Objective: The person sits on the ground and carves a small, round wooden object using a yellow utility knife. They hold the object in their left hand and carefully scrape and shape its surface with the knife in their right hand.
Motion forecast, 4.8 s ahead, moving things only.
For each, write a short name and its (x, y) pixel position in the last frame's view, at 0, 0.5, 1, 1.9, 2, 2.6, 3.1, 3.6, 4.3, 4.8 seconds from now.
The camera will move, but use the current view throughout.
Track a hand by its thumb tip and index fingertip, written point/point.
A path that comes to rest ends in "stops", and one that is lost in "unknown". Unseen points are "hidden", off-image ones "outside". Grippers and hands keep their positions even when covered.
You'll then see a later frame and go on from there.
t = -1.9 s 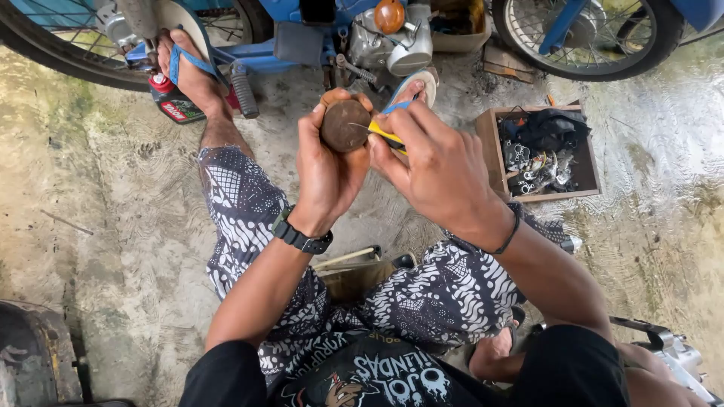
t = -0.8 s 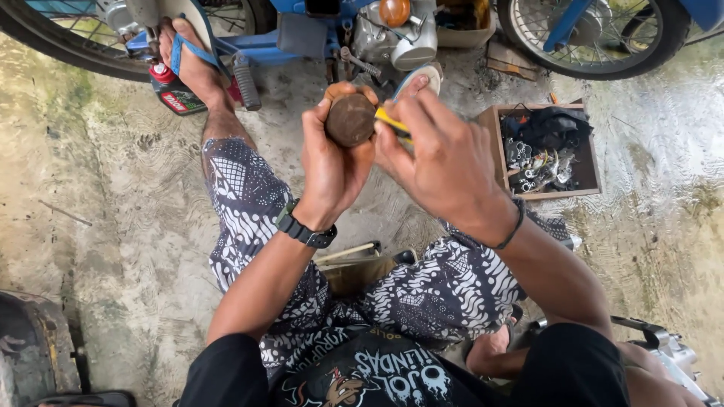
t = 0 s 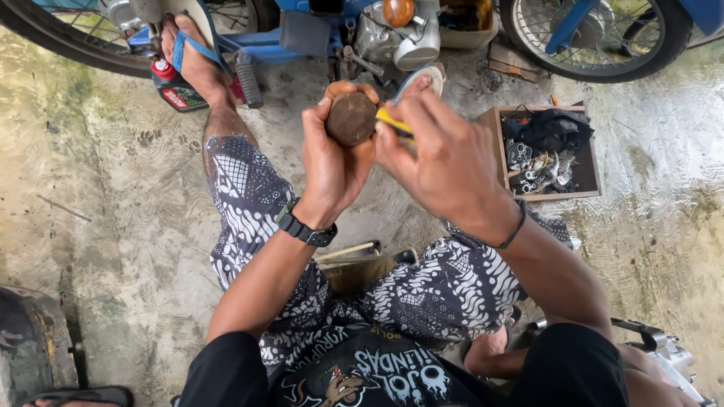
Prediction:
round brown object: (351, 119) (349, 117) (345, 116) (336, 122) (333, 124) (313, 109) (299, 80) (288, 86) (290, 77) (285, 84)
yellow utility knife: (394, 122) (392, 122) (384, 128) (377, 134) (380, 129) (358, 112) (348, 79) (343, 82) (336, 79) (333, 81)
left hand: (326, 100)/(353, 95) (324, 99)/(351, 94) (323, 98)/(347, 91) (309, 104)/(337, 94) (305, 103)/(334, 97) (281, 87)/(311, 76) (270, 55)/(301, 50) (261, 60)/(288, 53) (266, 48)/(288, 55) (264, 56)/(279, 59)
right hand: (381, 126)/(396, 120) (379, 123)/(393, 118) (372, 132)/(385, 121) (364, 137)/(386, 133) (368, 134)/(387, 128) (346, 117)/(360, 109) (336, 81)/(350, 72) (328, 82)/(349, 82) (323, 81)/(341, 77) (319, 81)/(337, 80)

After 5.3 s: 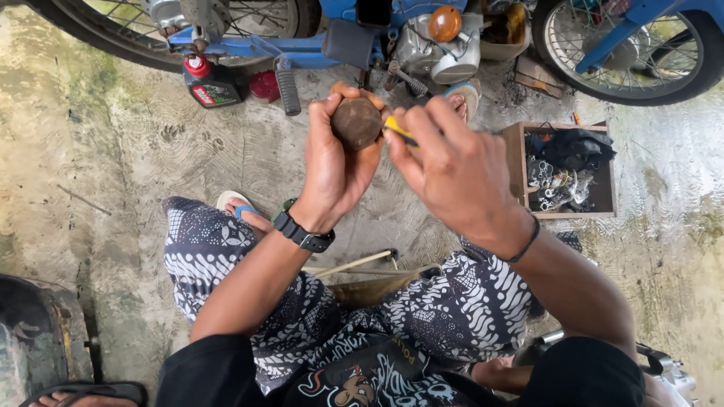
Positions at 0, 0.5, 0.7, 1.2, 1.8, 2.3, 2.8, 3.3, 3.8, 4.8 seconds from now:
round brown object: (356, 123) (351, 124) (350, 123) (347, 120) (347, 121) (347, 122) (343, 119) stops
yellow utility knife: (400, 131) (399, 130) (399, 131) (396, 132) (391, 139) (396, 134) (387, 136) (383, 141) (389, 131) (388, 134)
left hand: (339, 96)/(354, 99) (333, 96)/(348, 99) (331, 96)/(346, 99) (326, 92)/(344, 94) (326, 93)/(346, 95) (327, 94)/(343, 95) (322, 91)/(341, 92) stops
right hand: (388, 134)/(407, 128) (386, 131)/(405, 129) (388, 133)/(408, 132) (385, 132)/(405, 132) (382, 141)/(402, 141) (385, 136)/(405, 135) (378, 139)/(402, 139) (374, 143)/(398, 143) (378, 135)/(399, 131) (378, 137)/(395, 135)

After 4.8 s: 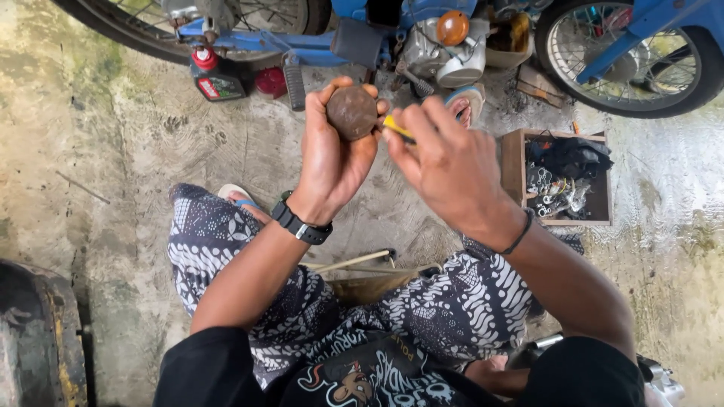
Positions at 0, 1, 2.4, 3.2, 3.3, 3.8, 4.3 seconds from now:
round brown object: (352, 113) (350, 115) (344, 114) (341, 113) (341, 112) (340, 116) (317, 89)
yellow utility knife: (398, 129) (393, 133) (390, 132) (387, 133) (378, 140) (432, 115) (419, 47)
left hand: (330, 86)/(349, 86) (330, 87)/(346, 87) (321, 91)/(339, 88) (314, 90)/(334, 87) (319, 88)/(335, 83) (317, 91)/(334, 89) (290, 67)/(315, 61)
right hand: (388, 131)/(406, 130) (385, 135)/(407, 135) (382, 133)/(399, 132) (376, 136)/(396, 133) (367, 146)/(388, 140) (409, 111)/(427, 114) (423, 55)/(416, 25)

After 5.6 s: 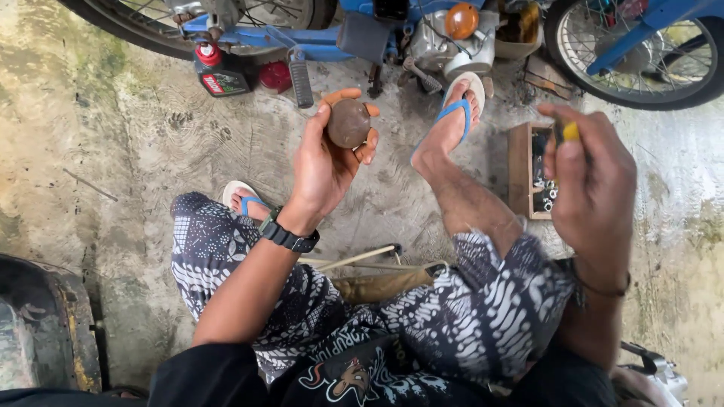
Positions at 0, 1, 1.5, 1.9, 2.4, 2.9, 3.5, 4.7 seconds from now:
round brown object: (348, 123) (408, 169) (413, 174) (413, 175) (414, 177) (410, 180) stops
yellow utility knife: (570, 133) (429, 194) stops
left hand: (326, 107)/(356, 96) (391, 159)/(422, 148) (412, 181)/(424, 154) (416, 184)/(423, 159) (417, 185)/(425, 155) (417, 187)/(422, 157) stops
right hand: (565, 138)/(542, 113) (413, 194)/(432, 146) (421, 193)/(432, 150) (424, 190)/(434, 149) (422, 195)/(437, 150) (420, 194)/(431, 153) stops

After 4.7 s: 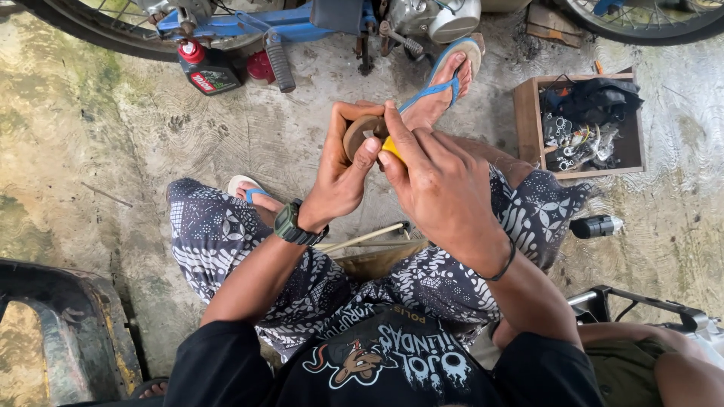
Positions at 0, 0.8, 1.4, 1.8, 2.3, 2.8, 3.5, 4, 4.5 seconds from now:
yellow utility knife: (391, 147) (387, 145) (387, 146) (388, 145) (387, 148) (387, 146) (386, 148) (381, 146) (376, 149)
left hand: (372, 140)/(380, 114) (371, 137)/(374, 120) (370, 137)/(374, 122) (372, 138)/(376, 118) (372, 140)/(378, 117) (371, 138)/(377, 113) (360, 145)/(374, 110) (360, 136)/(372, 103) (357, 145)/(364, 113)

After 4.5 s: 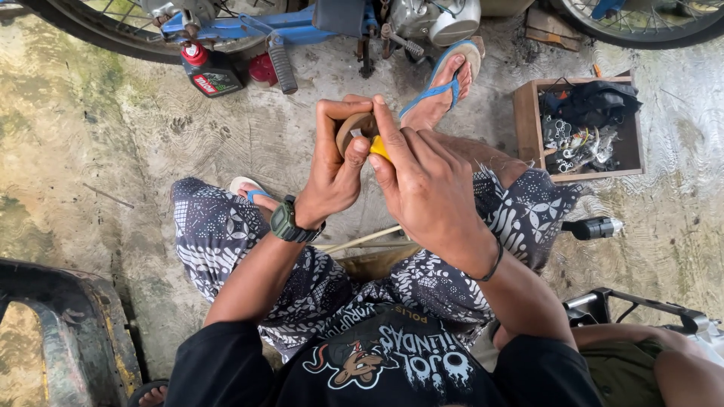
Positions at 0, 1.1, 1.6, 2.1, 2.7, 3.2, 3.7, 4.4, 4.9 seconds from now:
round brown object: (359, 136) (358, 136) (358, 135) (356, 136) (355, 133) (353, 132) (355, 132) (348, 106) (357, 50)
yellow utility knife: (379, 147) (379, 148) (380, 144) (377, 148) (374, 149) (372, 147) (380, 138) (451, 106) (437, 26)
left hand: (360, 142)/(367, 111) (363, 138)/(366, 118) (360, 140)/(365, 115) (359, 142)/(361, 116) (355, 141)/(358, 114) (354, 140)/(357, 112) (362, 129)/(359, 114) (322, 77)/(347, 83) (330, 40)/(367, 26)
right hand: (371, 154)/(377, 102) (372, 154)/(377, 103) (375, 147)/(379, 102) (368, 153)/(373, 103) (366, 156)/(371, 103) (365, 155)/(370, 103) (374, 145)/(379, 98) (437, 109)/(438, 95) (437, 28)/(428, 17)

